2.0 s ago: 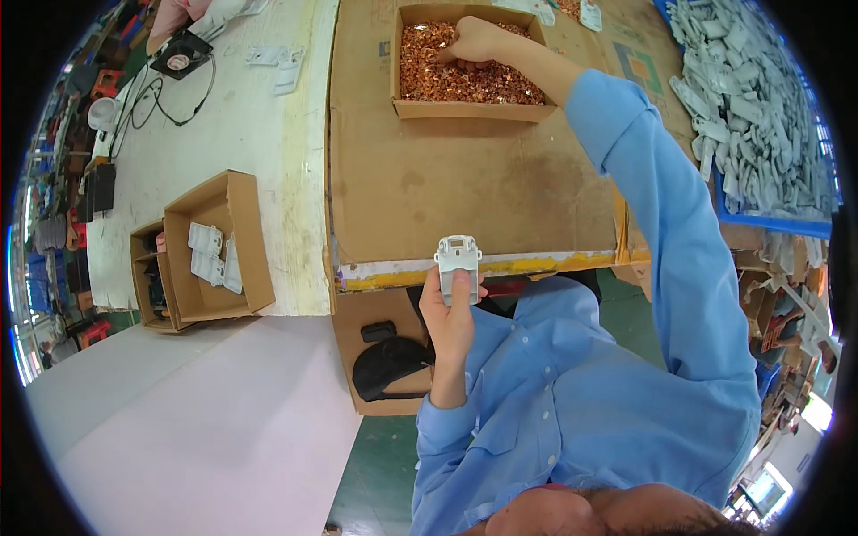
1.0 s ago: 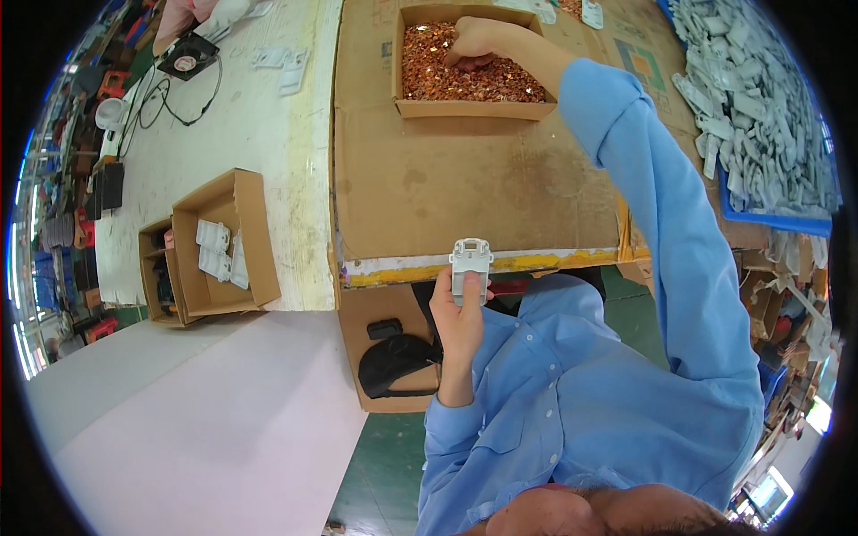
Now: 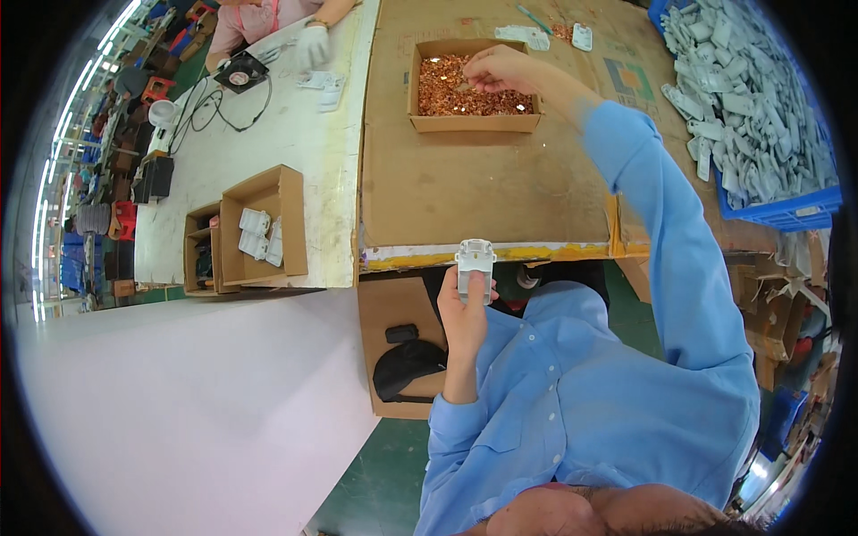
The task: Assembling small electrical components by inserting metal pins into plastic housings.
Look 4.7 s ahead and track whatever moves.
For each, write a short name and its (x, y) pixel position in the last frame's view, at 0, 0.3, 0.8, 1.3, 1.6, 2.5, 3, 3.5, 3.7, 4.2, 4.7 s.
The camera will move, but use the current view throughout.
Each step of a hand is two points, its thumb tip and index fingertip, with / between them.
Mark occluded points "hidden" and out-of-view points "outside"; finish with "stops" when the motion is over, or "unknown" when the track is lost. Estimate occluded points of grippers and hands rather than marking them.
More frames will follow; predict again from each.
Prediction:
white plastic housing: (473, 253) (472, 250) (525, 245) (536, 257) (537, 257) (539, 258) (540, 259) (399, 182) (321, 152) (338, 100) (337, 99)
white plastic housing: (702, 159) (702, 159) (702, 159) (702, 159) (702, 159) (702, 159) (702, 159) (702, 159) (697, 158) (684, 153) (442, 241)
right hand: (468, 72)/(468, 75) (505, 126)/(491, 125) (549, 245)/(541, 239) (543, 239)/(547, 231) (540, 239)/(546, 220) (547, 247)/(557, 235) (551, 249)/(557, 233) (581, 172)/(581, 151) (670, 146)/(674, 136) (687, 167)/(688, 151) (476, 258)/(465, 243)

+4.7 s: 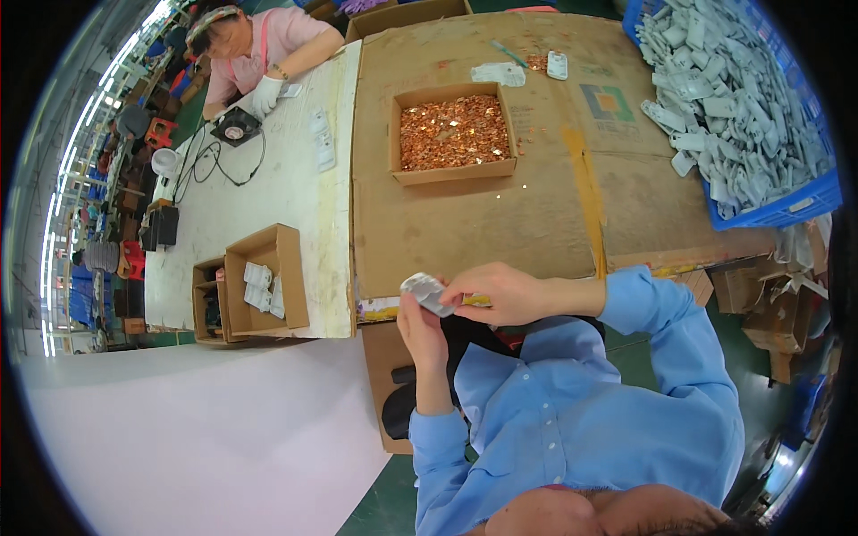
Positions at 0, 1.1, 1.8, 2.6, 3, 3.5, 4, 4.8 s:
white plastic housing: (429, 293) (440, 339) (449, 324) (506, 278) (514, 290) (514, 284) (519, 287) (488, 270)
left hand: (401, 296)/(420, 281) (426, 325)/(439, 321) (438, 309)/(448, 303) (501, 292)/(502, 252) (507, 288)/(514, 267) (509, 276)/(516, 270) (517, 279)/(522, 276) (473, 284)/(471, 281)
right hand: (460, 308)/(449, 295) (447, 144)/(442, 136) (464, 140)/(458, 139) (516, 270)/(514, 262) (521, 270)/(527, 254) (520, 273)/(529, 259) (526, 276)/(536, 263) (497, 262)/(501, 247)

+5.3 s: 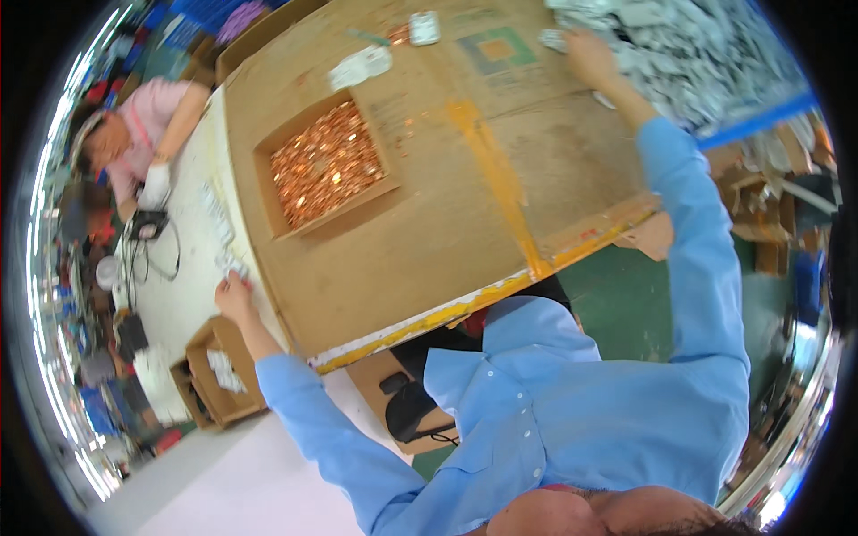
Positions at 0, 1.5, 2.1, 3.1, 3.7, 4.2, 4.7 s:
white plastic housing: (233, 267) (211, 250) stops
white plastic housing: hidden (378, 370) (387, 366) (437, 313) (439, 321) (444, 323) (448, 325)
left hand: (231, 267)/(230, 274) (344, 372)/(371, 343) (350, 366)/(377, 342) (408, 321)/(426, 286) (429, 315)/(440, 299) (439, 316)/(448, 302) (452, 322)/(455, 304)
right hand: (571, 50)/(567, 42) (328, 149)/(329, 151) (321, 150)/(322, 143) (439, 311)/(437, 301) (436, 312)/(448, 291) (451, 319)/(459, 296) (460, 324)/(462, 303)

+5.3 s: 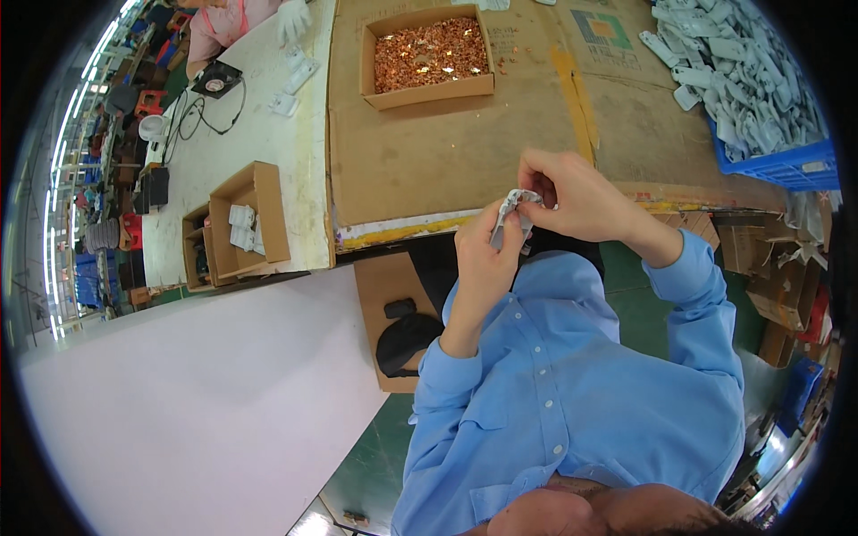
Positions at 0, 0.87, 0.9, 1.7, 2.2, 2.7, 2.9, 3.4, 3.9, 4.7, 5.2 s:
white plastic housing: (512, 217) (389, 166) (373, 156) (294, 80) stops
white plastic housing: (658, 50) (658, 50) (658, 50) (551, 60) (413, 232) (419, 229) (417, 221) (443, 225) (427, 210) (477, 220) (487, 215)
left hand: (515, 212)/(520, 201) (395, 183)/(400, 188) (377, 166)/(382, 171) (380, 121)/(366, 107) (391, 233)/(418, 210) (398, 222)/(434, 201) (395, 219)/(427, 196) (416, 221)/(449, 200) (403, 209)/(429, 185) (463, 214)/(480, 192) (490, 214)/(495, 196)
right hand: (527, 207)/(535, 191) (525, 124)/(524, 116) (551, 95)/(554, 88) (577, 93)/(569, 69) (433, 81)/(427, 76) (438, 48)/(439, 48) (442, 40)/(438, 39) (439, 49)/(438, 49) (417, 87)/(421, 83) (482, 199)/(482, 175) (499, 197)/(502, 177)

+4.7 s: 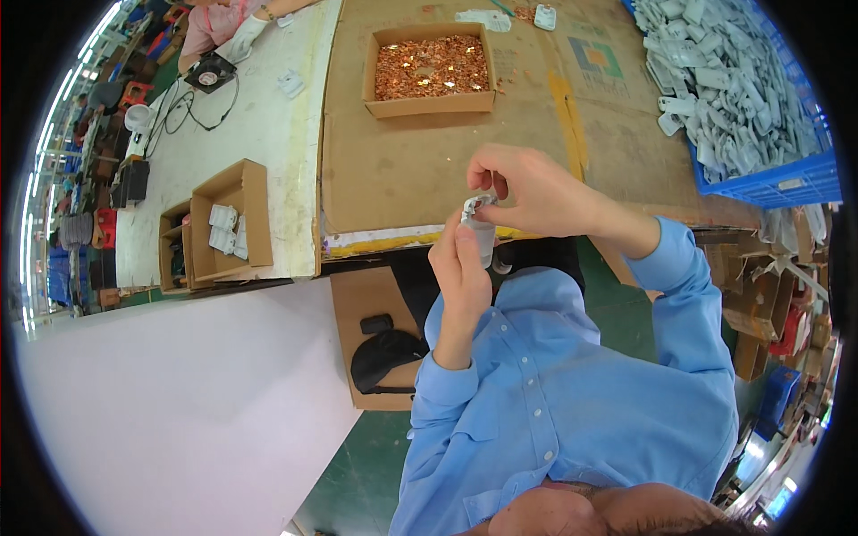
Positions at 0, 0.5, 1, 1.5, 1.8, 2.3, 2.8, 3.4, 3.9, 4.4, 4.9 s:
white plastic housing: (479, 229) (486, 225) (484, 229) (487, 229) (483, 229) (465, 219) (298, 137) (296, 97) stops
white plastic housing: hidden hidden hidden hidden hidden hidden hidden (663, 81) (462, 198) (416, 230) (416, 235)
left hand: (462, 224)/(477, 205) (487, 226)/(491, 209) (483, 219)/(493, 212) (484, 220)/(493, 212) (487, 221)/(492, 213) (467, 220)/(463, 214) (297, 141)/(282, 147) (337, 158)/(323, 149) (449, 218)/(439, 201) (416, 239)/(416, 229) (416, 246)/(417, 236)
right hand: (483, 210)/(485, 186) (497, 210)/(501, 190) (494, 215)/(502, 204) (497, 215)/(509, 205) (496, 217)/(505, 205) (476, 208)/(482, 194) (647, 110)/(640, 94) (674, 111)/(665, 97) (473, 171)/(456, 161) (450, 57)/(444, 53) (443, 68)/(445, 65)

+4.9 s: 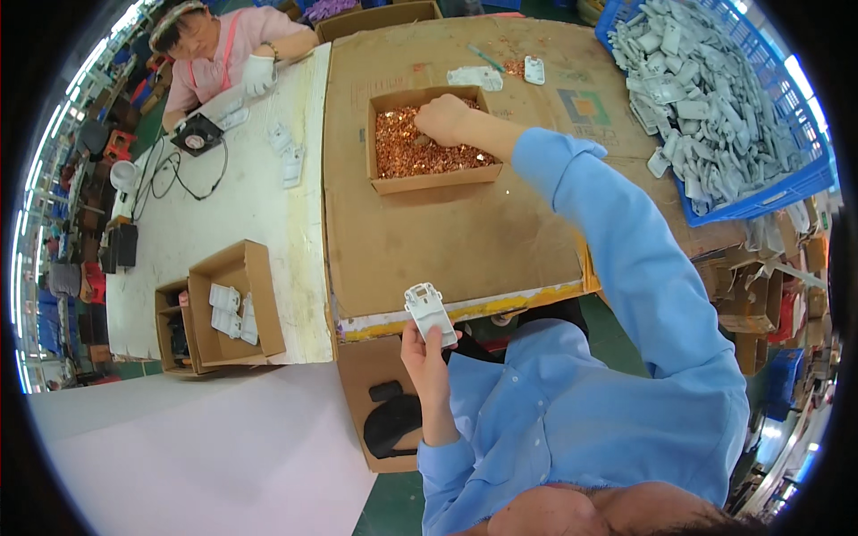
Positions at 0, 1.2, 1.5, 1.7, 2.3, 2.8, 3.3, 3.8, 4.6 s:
white plastic housing: (430, 315) (493, 316) (487, 323) (490, 329) (494, 338) (521, 324) stops
left hand: (433, 326)/(431, 315) (498, 332)/(473, 280) (491, 336)/(470, 290) (495, 340)/(476, 295) (495, 337)/(475, 306) (521, 327)/(509, 299) (527, 330)/(523, 302) (526, 322)/(528, 311) (528, 323)/(530, 310)
right hand: (438, 134)/(439, 131) (537, 294)/(536, 300) (529, 325)/(526, 331) (533, 324)/(532, 332) (539, 335)/(537, 330) (532, 320)/(532, 315) (534, 316)/(544, 294) (540, 314)/(549, 303) (540, 313)/(547, 301)

